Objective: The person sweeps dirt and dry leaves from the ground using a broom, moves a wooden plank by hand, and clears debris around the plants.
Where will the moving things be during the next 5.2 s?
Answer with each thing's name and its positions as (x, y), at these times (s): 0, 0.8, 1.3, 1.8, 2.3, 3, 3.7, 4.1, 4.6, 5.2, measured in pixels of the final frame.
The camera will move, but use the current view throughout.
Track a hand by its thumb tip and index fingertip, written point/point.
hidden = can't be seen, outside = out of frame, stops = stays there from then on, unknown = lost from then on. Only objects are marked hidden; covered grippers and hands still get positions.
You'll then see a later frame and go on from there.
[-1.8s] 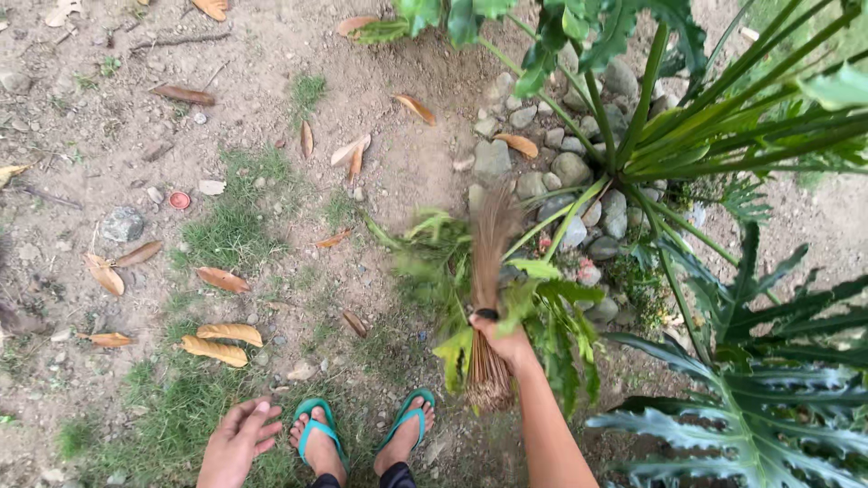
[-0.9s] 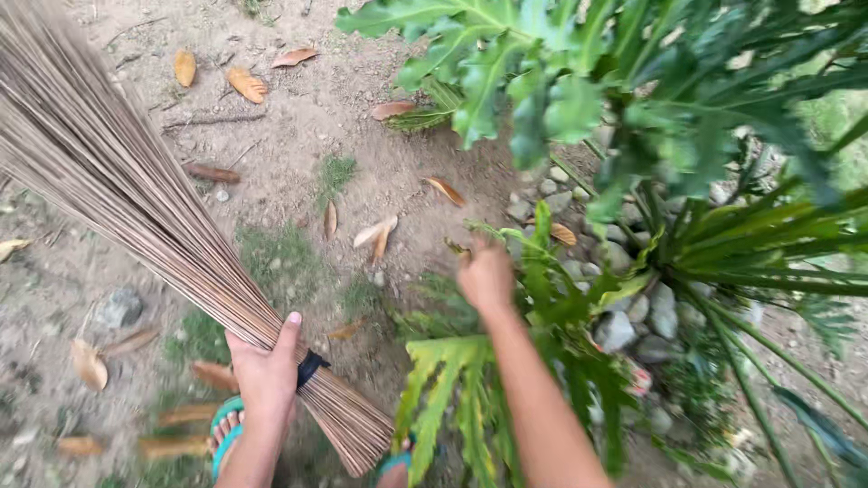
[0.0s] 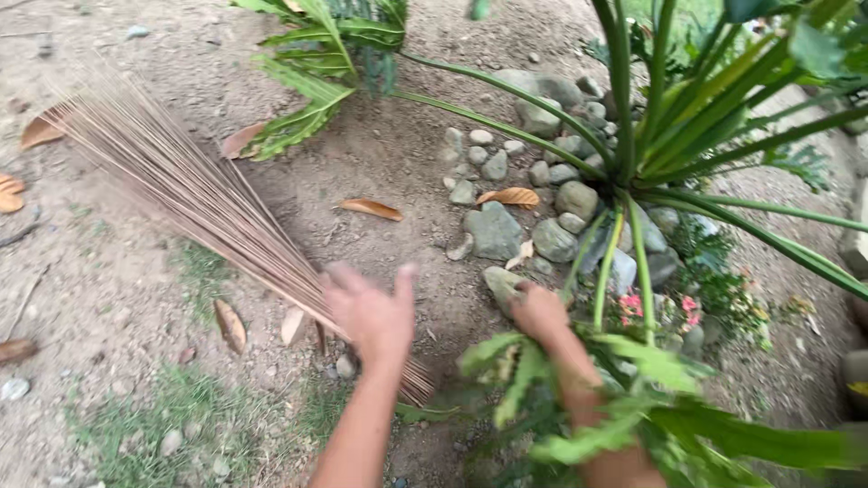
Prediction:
stick broom with black band: (237, 237) (281, 241) (281, 241) (281, 241) (281, 241) (281, 241) (281, 241) (281, 241) (281, 241) (296, 250)
ribbed orange dry leaf: (510, 197) (510, 197) (510, 197) (510, 197) (510, 197) (510, 197) (510, 197) (506, 195) (266, 228) (135, 283)
left hand: (405, 276)/(338, 278) (427, 270)/(403, 252) (501, 351)/(505, 279) (476, 357)/(505, 319) (471, 358)/(503, 325) (482, 307)/(527, 267) (481, 305)/(532, 271) (476, 315)/(513, 274) (491, 379)/(467, 304) (289, 329)/(253, 310)
right hand: (511, 296)/(521, 286) (594, 271)/(670, 270) (515, 291)/(515, 288) (525, 254)/(525, 247) (512, 245)/(517, 246) (646, 252)/(648, 257) (565, 194)/(567, 169) (526, 203)/(530, 197) (334, 243)/(340, 181) (369, 334)/(380, 307)

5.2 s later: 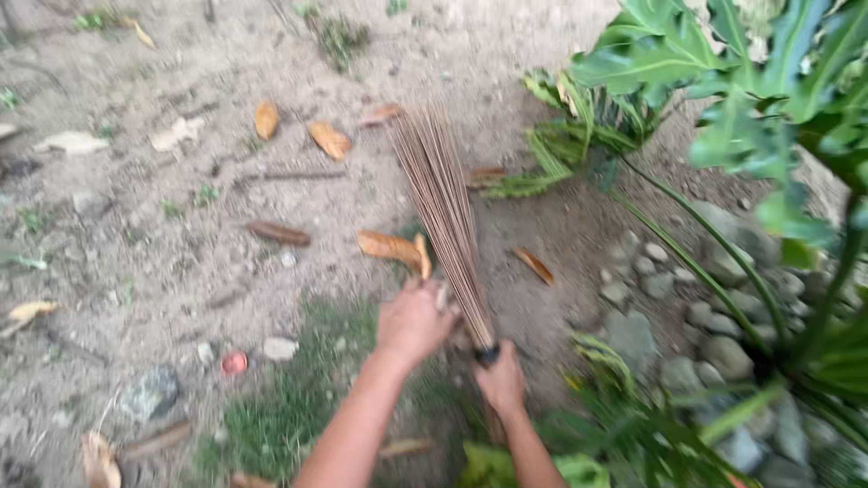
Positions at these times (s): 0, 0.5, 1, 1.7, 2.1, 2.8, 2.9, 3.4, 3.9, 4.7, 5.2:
stick broom with black band: (458, 264) (348, 345) outside hidden hidden hidden hidden (720, 422) (723, 220) outside outside
left hand: (448, 325)/(428, 296) (256, 367)/(287, 370) (189, 475)/outside unknown
right hand: (475, 361)/(494, 345) outside (255, 427)/(395, 425) unknown

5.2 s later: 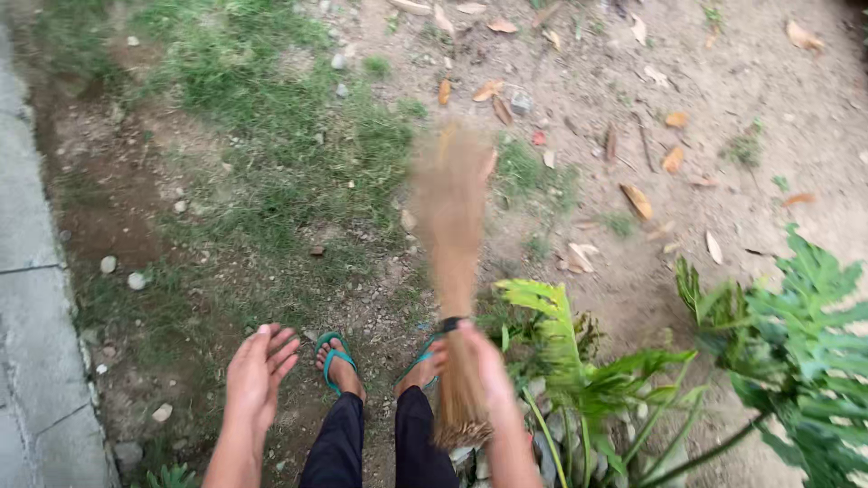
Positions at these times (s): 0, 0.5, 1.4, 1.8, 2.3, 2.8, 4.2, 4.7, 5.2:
stick broom with black band: (454, 291) (548, 261) (625, 308) (696, 345) (591, 387) (529, 335) (714, 232) (525, 177) (465, 37)
red bottle cap: (538, 137) (538, 137) (538, 137) (538, 137) (538, 137) (538, 137) (713, 192) hidden hidden
left hand: (263, 331)/(277, 327) (299, 348)/(311, 345) (364, 329)/(369, 329) (370, 314)/(374, 313) (369, 312)/(376, 313) (311, 285)/(319, 287) (436, 233)/(437, 239) (377, 214)/(385, 223) (376, 96)/(392, 122)
right hand: (466, 325)/(444, 338) (536, 285)/(525, 287) (617, 335)/(598, 339) (671, 359)/(654, 366) (617, 423)/(597, 431) (540, 333)/(529, 335) (647, 241)/(641, 249) (527, 194)/(511, 211) (475, 90)/(458, 120)

